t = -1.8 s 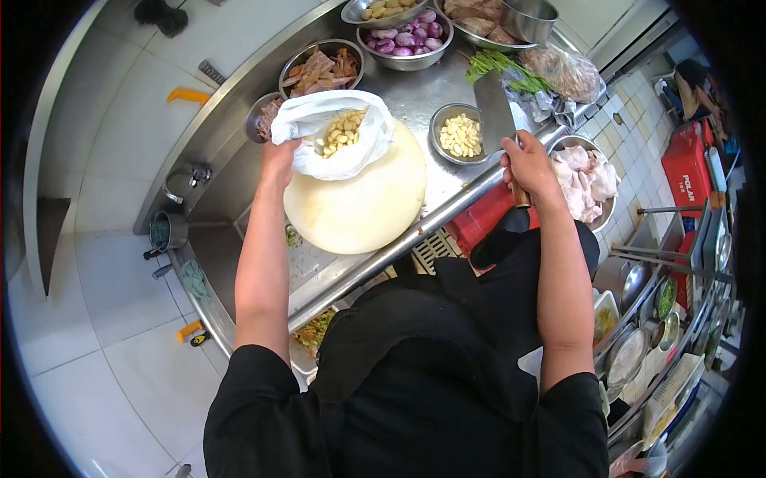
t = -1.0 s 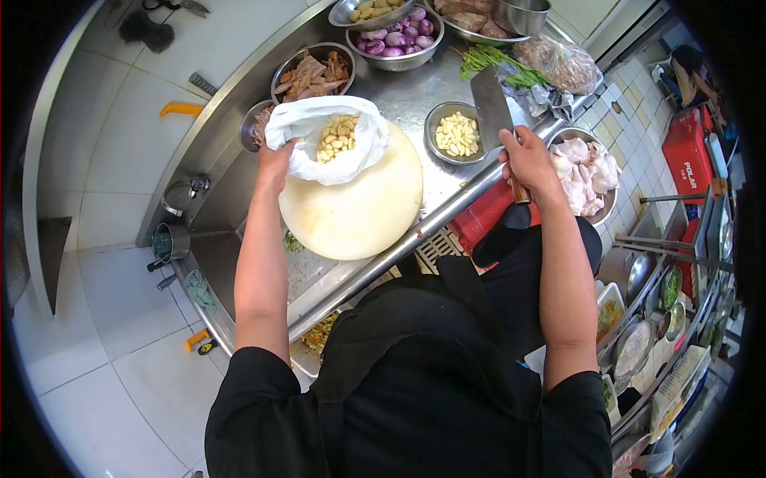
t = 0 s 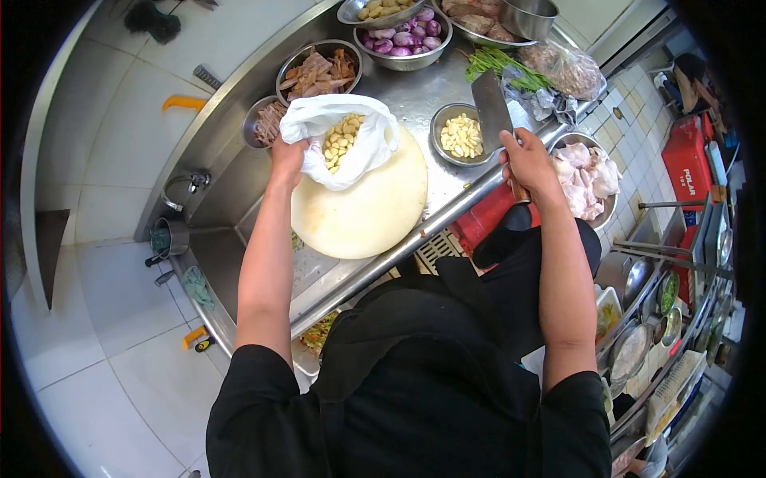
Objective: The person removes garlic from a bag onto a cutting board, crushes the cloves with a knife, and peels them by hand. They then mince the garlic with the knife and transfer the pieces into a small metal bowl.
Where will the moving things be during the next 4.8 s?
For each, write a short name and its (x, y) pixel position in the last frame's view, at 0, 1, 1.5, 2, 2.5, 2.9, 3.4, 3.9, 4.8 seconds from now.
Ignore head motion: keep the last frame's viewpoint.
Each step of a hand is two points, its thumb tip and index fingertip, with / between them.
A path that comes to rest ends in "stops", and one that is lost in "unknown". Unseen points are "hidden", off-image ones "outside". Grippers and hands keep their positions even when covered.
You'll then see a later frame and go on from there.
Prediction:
white plastic bag of garlic: (341, 141) (320, 137) stops
cleaver with wooden handle: (496, 122) (505, 126) (504, 126) (495, 129) (498, 158) (452, 199) (416, 219) (407, 223) (413, 213)
handful of garlic cloves: hidden (344, 126) (302, 109) (347, 199) (334, 212) (350, 204) (366, 209) (330, 207) (330, 207)
left hand: (310, 138)/(304, 125) (352, 141)/(351, 129) (314, 106)/(312, 111) (352, 201)/(346, 183) (333, 239)/(330, 221) (350, 205)/(349, 195) (361, 217)/(358, 203) (395, 185)/(396, 171) (404, 171)/(403, 148)
right hand: (500, 132)/(500, 142) (511, 138)/(510, 148) (511, 140)/(510, 149) (502, 138)/(503, 149) (507, 173)/(504, 184) (445, 257)/(457, 207) (428, 261)/(428, 232) (413, 257)/(402, 231) (415, 245)/(401, 218)

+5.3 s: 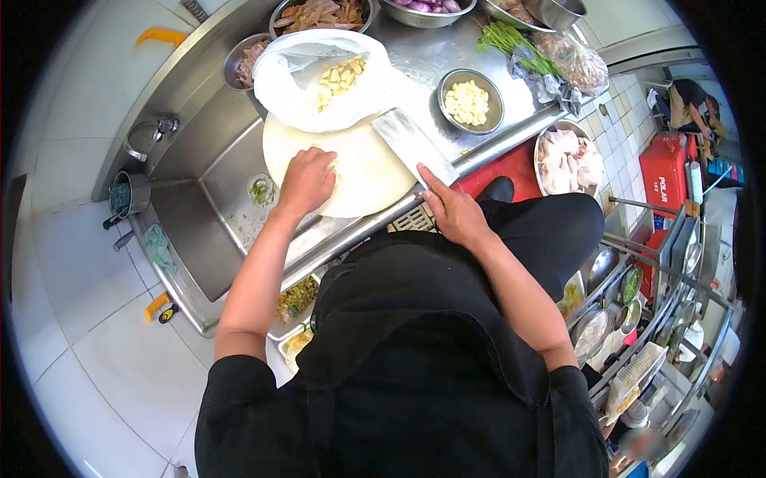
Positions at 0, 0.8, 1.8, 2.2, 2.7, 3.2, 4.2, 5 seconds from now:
cleaver with wooden handle: (419, 153) (410, 185) (406, 168) (387, 183) (400, 189) (400, 181) (401, 177) (397, 186)
handful of garlic cloves: (336, 167) (316, 155) (361, 173) (320, 158) (316, 155) (316, 155) (348, 173) (355, 180)
left hand: (332, 170)/(335, 156) (398, 140)/(398, 122) (358, 149)/(360, 138) (326, 154)/(321, 144) (393, 156)/(387, 122) (361, 158)/(361, 133) (339, 180)/(344, 162) (392, 145)/(386, 117)
right hand: (427, 195)/(422, 165) (416, 221)/(403, 191) (417, 208)/(405, 178) (406, 225)/(389, 197) (403, 225)/(384, 199) (407, 217)/(394, 186) (412, 221)/(403, 188) (399, 221)/(381, 190)

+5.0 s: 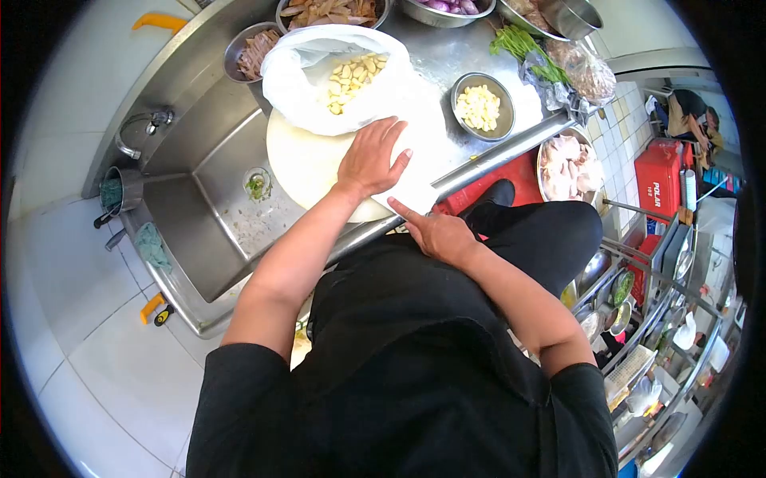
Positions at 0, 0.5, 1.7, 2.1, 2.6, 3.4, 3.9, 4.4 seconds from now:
cleaver with wooden handle: (409, 192) (414, 184) (393, 189) (406, 177) (432, 174) (431, 173) (439, 173) (449, 173)
handful of garlic cloves: (367, 185) (372, 190) (375, 154) (393, 227) (393, 227) (415, 217) (417, 215) hidden
left hand: (406, 150)/(401, 121) (394, 145)/(396, 133) (376, 155)/(380, 134) (317, 147)/(318, 139) (354, 160)/(358, 146) (365, 161)/(366, 153) (376, 148)/(378, 142) (444, 132)/(451, 108)
right hand: (409, 228)/(393, 196) (414, 218)/(401, 186) (394, 223)/(375, 197) (426, 220)/(413, 187) (443, 210)/(451, 175) (443, 216)/(449, 183) (449, 216)/(450, 183) (447, 211)/(440, 184)

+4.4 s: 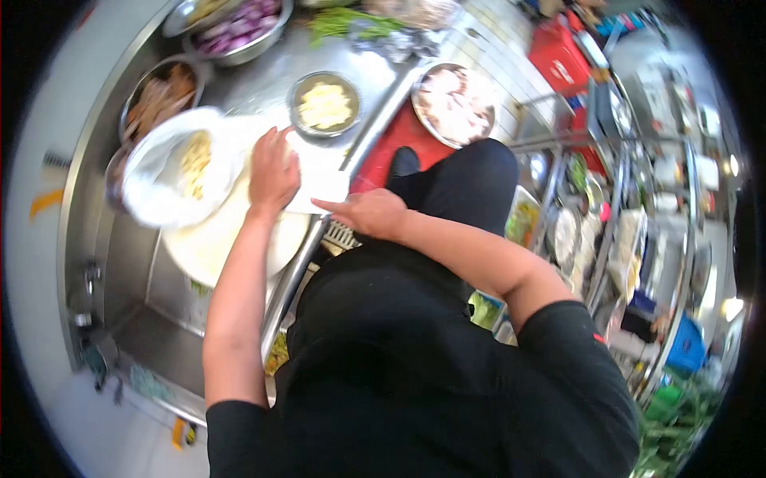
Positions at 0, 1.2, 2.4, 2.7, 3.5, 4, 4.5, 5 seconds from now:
cleaver with wooden handle: (316, 188) (308, 202) (321, 221) (310, 215) (284, 235) (411, 114) (400, 126) (431, 171)
handful of garlic cloves: hidden (310, 234) (208, 305) (243, 270) (296, 207) (380, 82) hidden hidden
left hand: (293, 154)/(287, 129) (231, 213)/(232, 202) (255, 254)/(251, 227) (274, 220)/(242, 192) (250, 215)/(232, 212) (325, 85)/(324, 85) (318, 100)/(323, 86) (227, 163)/(206, 143)
right hand: (334, 221)/(314, 202) (327, 248)/(317, 210) (350, 244)/(338, 235) (341, 238)/(328, 231) (311, 252)/(307, 251) (424, 141)/(418, 141) (415, 158)/(410, 158) (441, 201)/(437, 200)

